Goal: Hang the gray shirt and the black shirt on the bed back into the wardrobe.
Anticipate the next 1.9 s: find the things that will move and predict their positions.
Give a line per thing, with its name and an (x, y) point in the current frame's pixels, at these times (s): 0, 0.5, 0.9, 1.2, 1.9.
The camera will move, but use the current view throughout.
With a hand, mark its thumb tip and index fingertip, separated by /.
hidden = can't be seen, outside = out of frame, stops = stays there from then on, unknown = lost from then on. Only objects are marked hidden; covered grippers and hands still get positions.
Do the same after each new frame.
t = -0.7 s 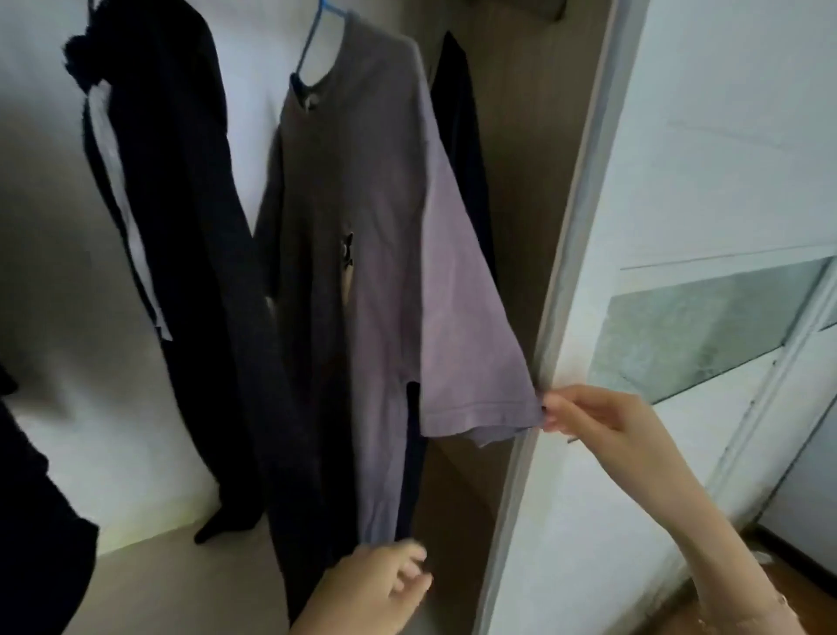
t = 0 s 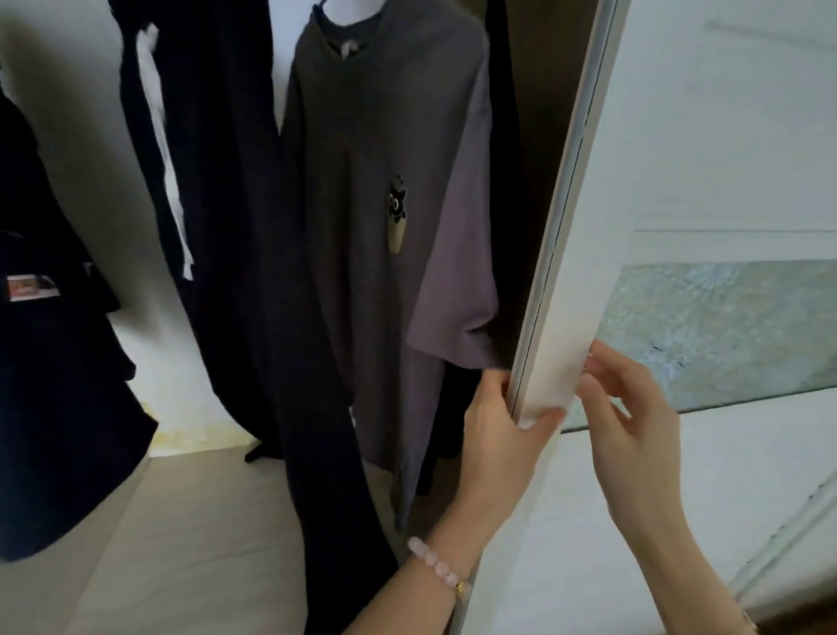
white sliding wardrobe door: (687, 301) (441, 239) outside outside outside
left hand: (564, 410)/(530, 379) (377, 429)/(326, 400) (7, 479)/outside outside outside
right hand: (582, 379)/(579, 340) (352, 415)/(328, 360) (1, 428)/outside outside outside

